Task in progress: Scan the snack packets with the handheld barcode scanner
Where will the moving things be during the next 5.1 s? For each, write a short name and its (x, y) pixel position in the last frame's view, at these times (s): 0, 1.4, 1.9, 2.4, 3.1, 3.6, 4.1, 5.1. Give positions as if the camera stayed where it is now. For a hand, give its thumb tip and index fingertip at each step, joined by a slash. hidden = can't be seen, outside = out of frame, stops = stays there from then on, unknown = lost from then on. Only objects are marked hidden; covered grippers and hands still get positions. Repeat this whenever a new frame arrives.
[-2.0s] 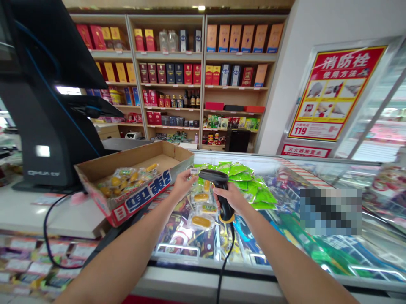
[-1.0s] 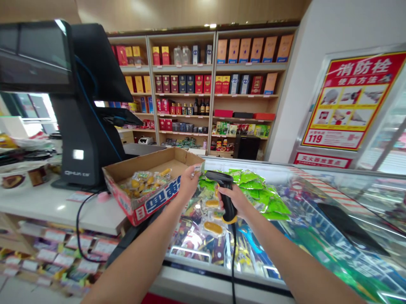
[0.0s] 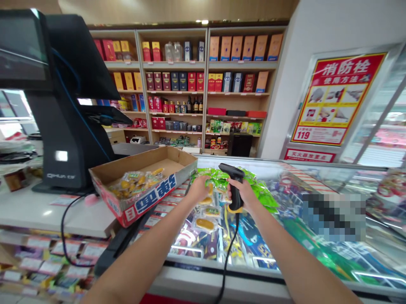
black and yellow barcode scanner: (235, 182) (228, 189) (228, 190) (216, 185) (212, 179) (248, 184) (241, 188) (238, 193)
clear packet with yellow snack: (209, 185) (204, 177) (204, 178) (192, 167) hidden hidden hidden hidden
clear packet with yellow snack: (206, 200) (206, 200) (206, 200) (206, 200) (206, 200) (209, 198) (212, 195) (207, 180)
left hand: (209, 186)/(211, 180) (208, 182)/(206, 175) (210, 184)/(207, 175) (196, 172)/(197, 164) (180, 168)/(183, 160) (231, 206)/(233, 198) (214, 202)/(212, 199) (207, 172)/(204, 172)
right hand: (226, 180)/(228, 182) (220, 190)/(221, 193) (220, 191)/(221, 194) (208, 185)/(209, 188) (204, 178)/(206, 182) (241, 183)/(242, 185) (233, 187)/(235, 192) (232, 195)/(233, 197)

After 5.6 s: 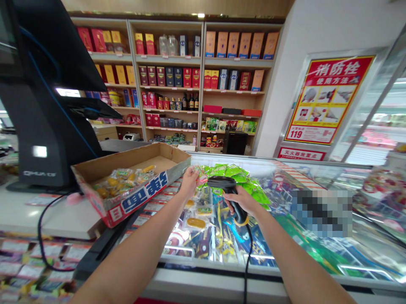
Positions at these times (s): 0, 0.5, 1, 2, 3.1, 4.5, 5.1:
black and yellow barcode scanner: (229, 192) (223, 190) (170, 174) (252, 178) (235, 191) (174, 171) (225, 176)
clear packet with yellow snack: (200, 177) (187, 165) hidden hidden hidden hidden hidden
clear packet with yellow snack: hidden hidden hidden (234, 200) (207, 179) (125, 154) hidden
left hand: (202, 168)/(198, 168) (192, 164)/(189, 163) (129, 152)/(116, 142) (229, 201)/(235, 201) (215, 186)/(212, 176) (134, 154)/(124, 145) (205, 231)/(212, 204)
right hand: (222, 195)/(225, 198) (215, 191)/(217, 194) (158, 175)/(168, 182) (247, 177)/(244, 176) (228, 192)/(229, 194) (163, 171)/(171, 178) (216, 174)/(218, 178)

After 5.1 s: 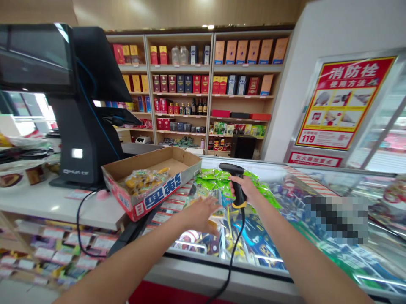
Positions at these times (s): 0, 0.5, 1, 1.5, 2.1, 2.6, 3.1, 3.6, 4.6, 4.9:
black and yellow barcode scanner: (236, 179) (243, 187) (237, 191) (235, 192) (235, 193) (220, 184) (195, 177) (232, 185) (232, 190) (232, 191)
clear packet with yellow snack: (212, 225) (215, 187) (201, 181) (208, 180) (209, 178) (183, 160) hidden hidden hidden hidden
clear packet with yellow snack: (196, 203) (196, 203) (196, 203) (196, 203) (196, 203) (196, 203) (198, 201) (199, 199) (208, 178) (208, 179)
left hand: (217, 230)/(223, 206) (218, 186)/(213, 183) (205, 186)/(202, 182) (215, 186)/(210, 179) (214, 187)/(211, 181) (187, 165)/(185, 160) (163, 161)/(162, 152) (197, 208)/(198, 200) (213, 186)/(211, 177) (213, 186)/(212, 177)
right hand: (227, 177)/(230, 180) (235, 185)/(236, 188) (230, 190)/(231, 194) (229, 192)/(228, 194) (228, 193)/(228, 195) (212, 184)/(214, 188) (185, 177)/(190, 183) (224, 184)/(227, 190) (225, 191)/(226, 193) (224, 191)/(227, 197)

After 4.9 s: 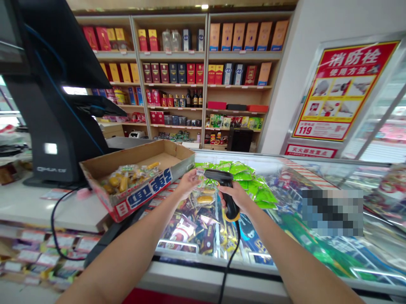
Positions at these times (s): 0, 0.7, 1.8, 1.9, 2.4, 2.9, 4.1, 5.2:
black and yellow barcode scanner: (225, 187) (224, 187) (201, 172) (211, 174) (230, 185) (230, 185) (222, 194) (165, 173)
clear packet with yellow snack: (209, 192) (209, 192) hidden hidden (209, 190) (200, 176) (195, 179) hidden
left hand: (205, 182)/(204, 172) (205, 180)/(204, 172) (162, 155)/(158, 143) (183, 162)/(183, 154) (206, 194)/(208, 191) (201, 172)/(201, 172) (196, 172)/(197, 171) (121, 147)/(104, 145)
right hand: (217, 187)/(220, 192) (216, 188)/(218, 191) (191, 173)/(195, 178) (202, 174)/(205, 178) (221, 185)/(225, 191) (221, 185)/(221, 186) (213, 198)/(219, 204) (153, 175)/(162, 183)

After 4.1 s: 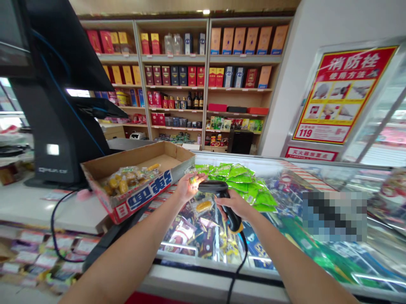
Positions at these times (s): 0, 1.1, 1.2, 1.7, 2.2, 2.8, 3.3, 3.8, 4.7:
black and yellow barcode scanner: (221, 197) (165, 175) (169, 176) (227, 180) (227, 185) (223, 189) (222, 190) (220, 190) (211, 176)
clear packet with yellow snack: (204, 206) hidden hidden (206, 198) (196, 194) (196, 181) (196, 182) (193, 181) hidden
left hand: (196, 174)/(197, 173) (122, 149)/(105, 146) (126, 150)/(111, 145) (209, 205)/(206, 192) (204, 190)/(205, 188) (197, 183)/(199, 174) (197, 183)/(201, 173) (196, 182)/(200, 171) (174, 162)/(166, 146)
right hand: (213, 201)/(219, 207) (153, 177)/(162, 185) (157, 179)/(166, 186) (218, 180)/(220, 185) (218, 185)/(222, 191) (215, 190)/(217, 195) (214, 190)/(218, 199) (212, 189)/(213, 193) (203, 176)/(205, 181)

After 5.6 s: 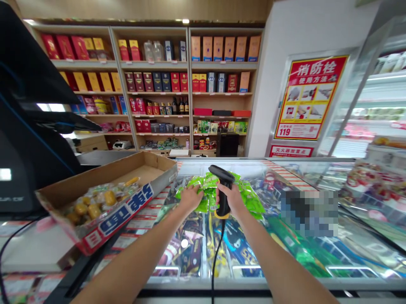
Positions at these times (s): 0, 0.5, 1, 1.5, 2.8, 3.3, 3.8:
black and yellow barcode scanner: (224, 185) (222, 186) (221, 187) (219, 189) (207, 205) (197, 189) (180, 182)
open printed cardboard box: (111, 197) (109, 196) (144, 191) stops
green snack packet: hidden hidden (198, 193) (199, 197) hidden (171, 182) hidden
left hand: (203, 191)/(202, 187) (166, 179)/(164, 177) (189, 184)/(192, 180) (198, 197)/(196, 194) unknown
right hand: (216, 184)/(217, 188) (214, 186)/(216, 192) (213, 186)/(216, 193) (212, 189)/(214, 194) (201, 209)/(203, 212) (189, 191)/(188, 192) (169, 183)/(175, 189)

